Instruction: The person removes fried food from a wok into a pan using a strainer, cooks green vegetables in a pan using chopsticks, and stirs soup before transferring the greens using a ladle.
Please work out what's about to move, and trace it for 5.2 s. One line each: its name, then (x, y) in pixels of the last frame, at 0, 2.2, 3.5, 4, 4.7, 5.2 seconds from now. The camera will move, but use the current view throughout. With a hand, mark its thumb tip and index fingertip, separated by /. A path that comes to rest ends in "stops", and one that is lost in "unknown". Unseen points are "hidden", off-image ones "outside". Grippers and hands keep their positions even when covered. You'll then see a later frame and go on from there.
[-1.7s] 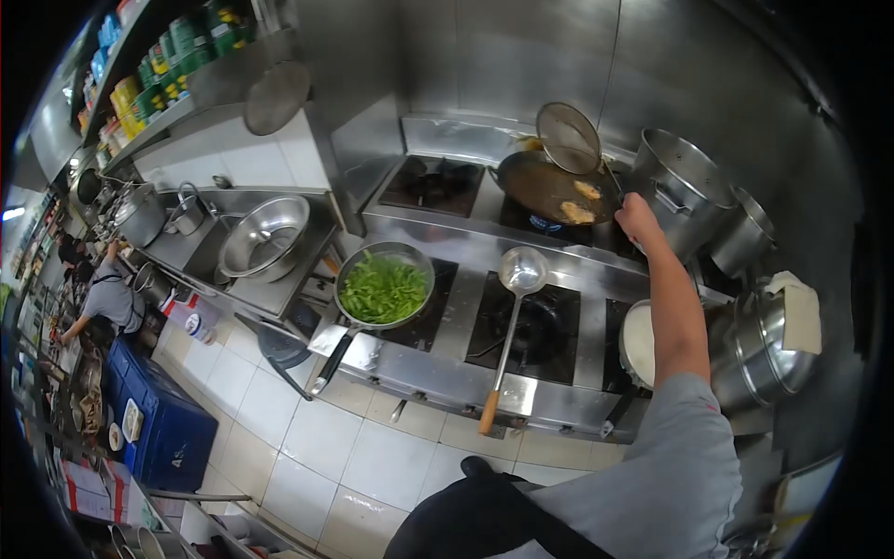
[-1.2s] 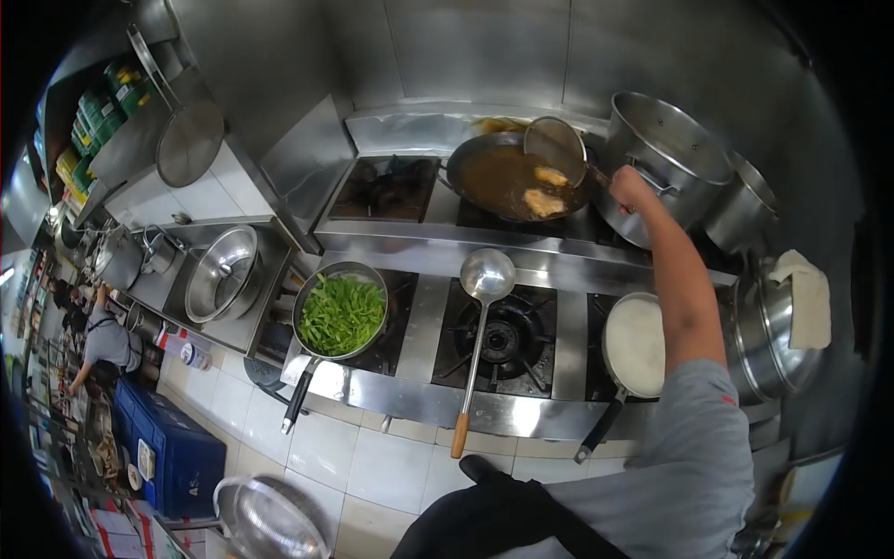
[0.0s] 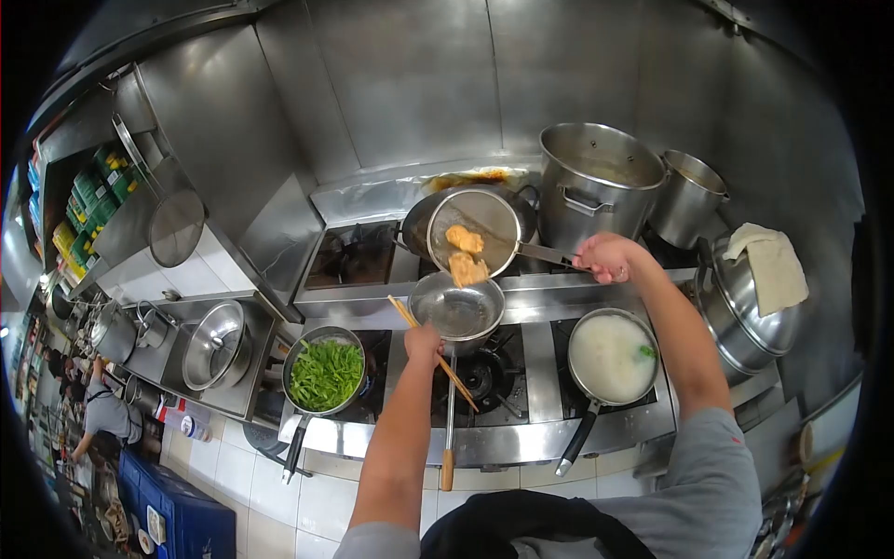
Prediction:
pair of wooden chopsticks: (434, 354) hidden hidden (304, 496) (312, 363) (298, 391)
right hand: (579, 268)/(579, 267) (478, 477)/(482, 480) outside (310, 492)/(322, 499) (308, 370)/(318, 375) (298, 391)/(309, 396)

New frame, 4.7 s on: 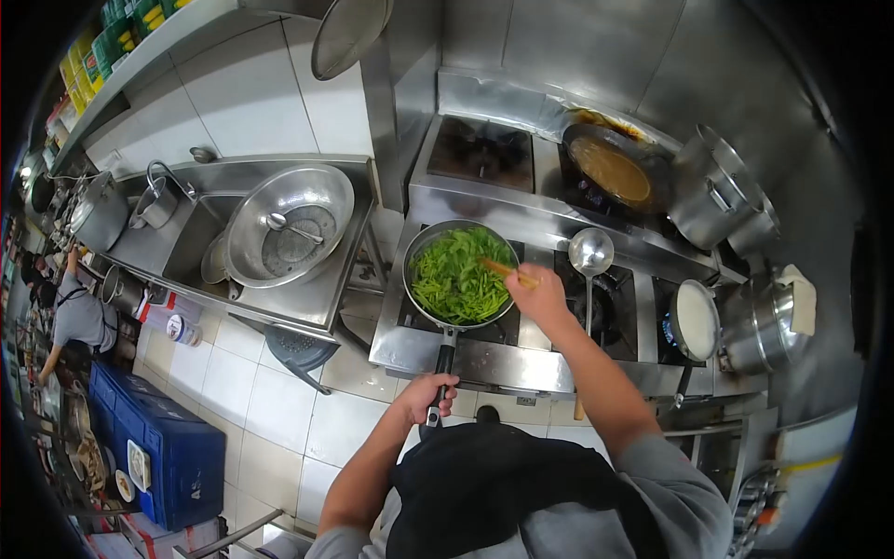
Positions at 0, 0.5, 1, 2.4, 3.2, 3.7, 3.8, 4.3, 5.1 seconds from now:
pair of wooden chopsticks: (508, 271) (497, 308) (533, 287) (472, 272) (481, 264) (479, 289) (499, 300) (526, 289) (485, 292)
left hand: (456, 378)/(449, 388) (460, 375)/(448, 376) (465, 397)/(452, 398) (461, 393)/(450, 394) (461, 399)/(448, 401) (457, 394)/(447, 394) (456, 392)/(445, 392) (456, 407)/(444, 412) (460, 399)/(448, 405)
right hand: (503, 280)/(512, 287) (502, 308)/(512, 315) (531, 292)/(538, 294) (475, 271)/(484, 282) (482, 264)/(485, 277) (478, 287)/(484, 297) (489, 302)/(499, 311) (520, 287)/(524, 297) (483, 291)/(488, 300)

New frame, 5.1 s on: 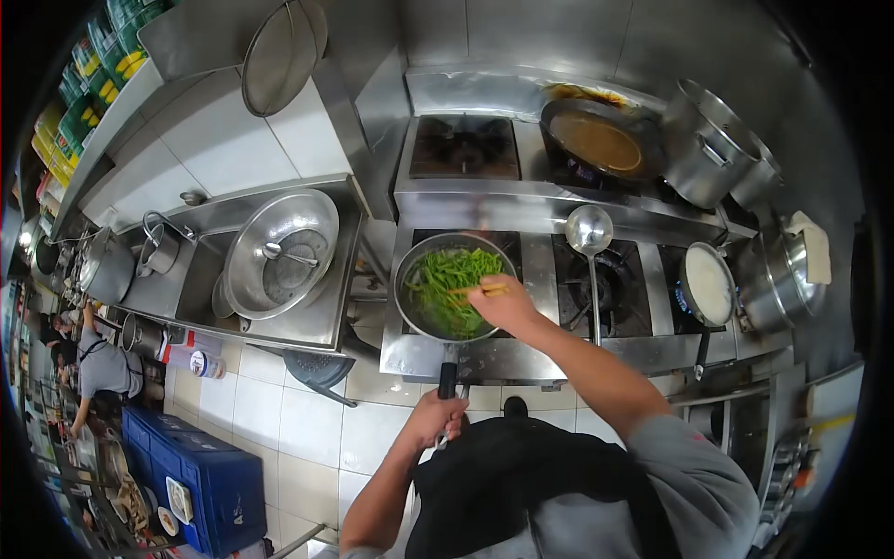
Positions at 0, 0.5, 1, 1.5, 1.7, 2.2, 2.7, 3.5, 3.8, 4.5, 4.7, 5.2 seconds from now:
pair of wooden chopsticks: (476, 291) (504, 300) (501, 274) (476, 315) (477, 279) (497, 279) (510, 279) (484, 322) (494, 271) (466, 287) (480, 257) (487, 308)
leafy green vegetables: (453, 285) (460, 287) (451, 303) (449, 292) (457, 267) (460, 267) (461, 295) (459, 280) (457, 264) (449, 296) (452, 297) (459, 293)
left hand: (466, 401)/(454, 408) (459, 412)/(447, 419) (464, 404)/(451, 408) (456, 401)/(443, 408) (454, 403)/(443, 412) (459, 409)/(448, 413) (462, 401)/(449, 407) (447, 408)/(434, 413) (456, 410)/(443, 412) (466, 403)/(454, 405) stops
right hand: (473, 290)/(481, 298) (501, 304)/(509, 308) (485, 282)/(491, 289) (471, 311)/(482, 315) (475, 294)/(484, 297) (495, 286)/(502, 288) (500, 283)/(507, 292) (484, 322)/(494, 325) (491, 276)/(499, 281) (465, 283)/(473, 289) (465, 261)/(478, 270) (486, 310)/(494, 313)

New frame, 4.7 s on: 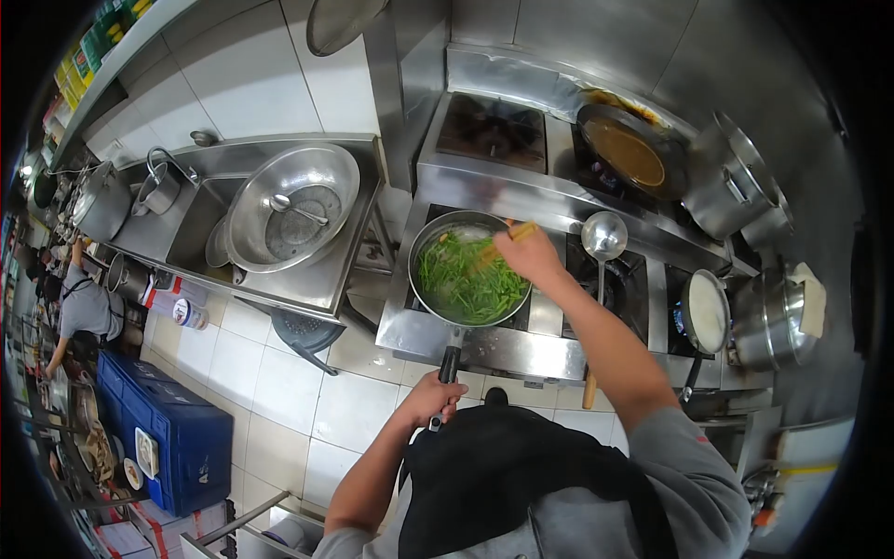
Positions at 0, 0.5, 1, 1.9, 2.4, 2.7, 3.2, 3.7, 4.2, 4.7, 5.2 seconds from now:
pair of wooden chopsticks: (506, 242) (506, 295) (490, 305) (519, 306) (535, 266) (518, 291) (511, 271) (536, 262) (528, 307) (514, 298) (508, 280)
leafy green vegetables: (471, 278) (480, 275) (473, 274) (509, 262) (492, 262) (470, 279) (464, 274) (485, 276) (505, 280) (497, 258) (479, 271)
right hand: (491, 243)/(501, 255) (505, 297)/(511, 301) (495, 295)/(501, 304) (514, 306)/(524, 310) (524, 271)/(526, 278) (518, 289)/(519, 297) (514, 264)/(517, 273) (529, 262)/(533, 268) (528, 302)/(532, 309) (507, 308)/(516, 311) (507, 277)/(505, 287)

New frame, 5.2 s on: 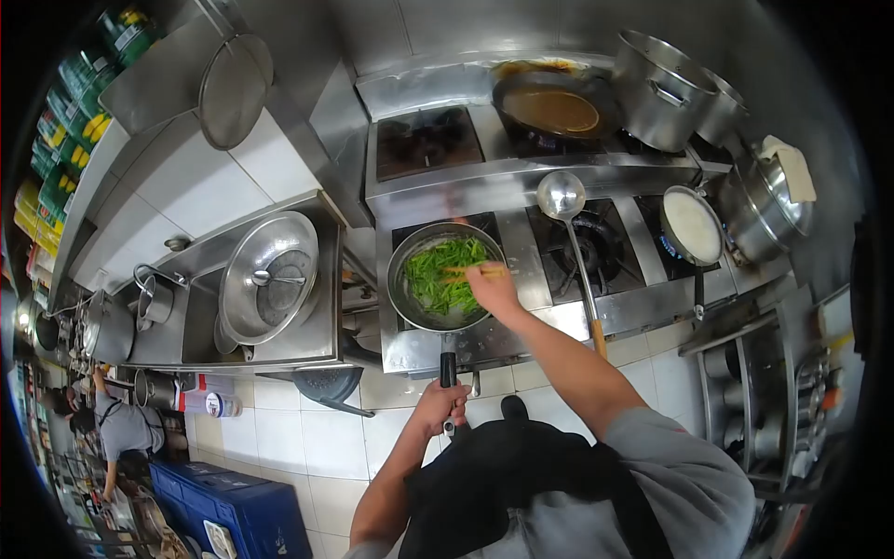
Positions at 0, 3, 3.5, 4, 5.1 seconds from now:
pair of wooden chopsticks: (474, 273) (485, 244) (488, 241) (491, 250) (515, 280)
black-handled frying pan for greens: (447, 277) (446, 274) (446, 274) (446, 274) (446, 247)
leafy green vegetables: (444, 274) (449, 283) (442, 278) (439, 280) (468, 246)
right hand: (471, 270)/(474, 279) (473, 251)/(483, 261) (476, 237)/(488, 246) (485, 258)/(489, 264) (514, 285)/(521, 290)

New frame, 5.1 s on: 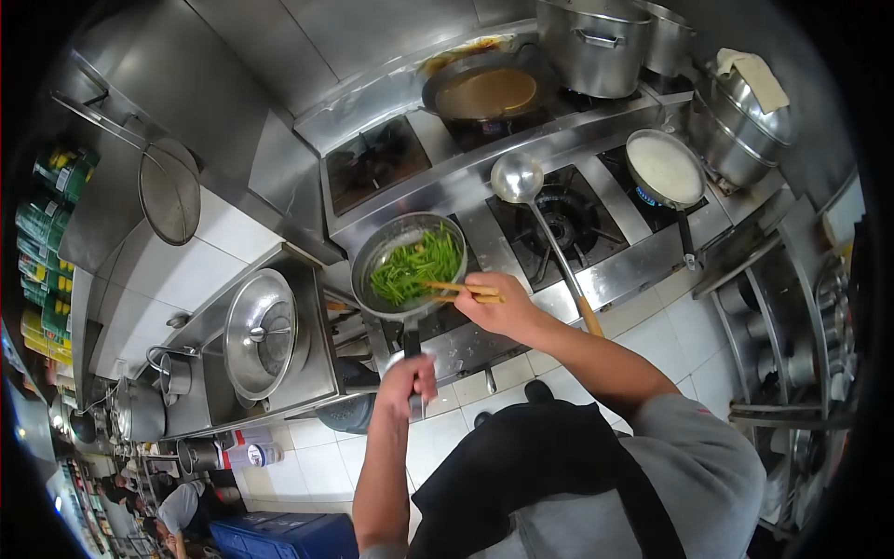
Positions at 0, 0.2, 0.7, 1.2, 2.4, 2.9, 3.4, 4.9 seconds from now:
pair of wooden chopsticks: (462, 292) (459, 277) (438, 297) (425, 279) (445, 298) (445, 289) (442, 279) (412, 297)
black-handled frying pan for greens: (409, 266) (409, 293) (421, 295) (422, 294) (411, 303) (422, 296) stops
leafy green vegetables: (415, 267) (407, 264) (404, 303) (397, 313) (404, 277) (406, 299) (411, 304) (405, 295)
left hand: (431, 360)/(419, 375) (442, 394)/(432, 403) (450, 396)/(443, 400) (438, 398)/(432, 406) (439, 408)/(430, 415) (445, 398)/(438, 406) (441, 400)/(433, 408) (454, 396)/(447, 401)
right hand: (461, 298)/(473, 299) (461, 283)/(471, 285) (431, 291)/(441, 296) (419, 288)/(428, 293) (443, 304)/(456, 305) (434, 295)/(444, 298) (431, 279)/(446, 284) (418, 302)/(430, 308)

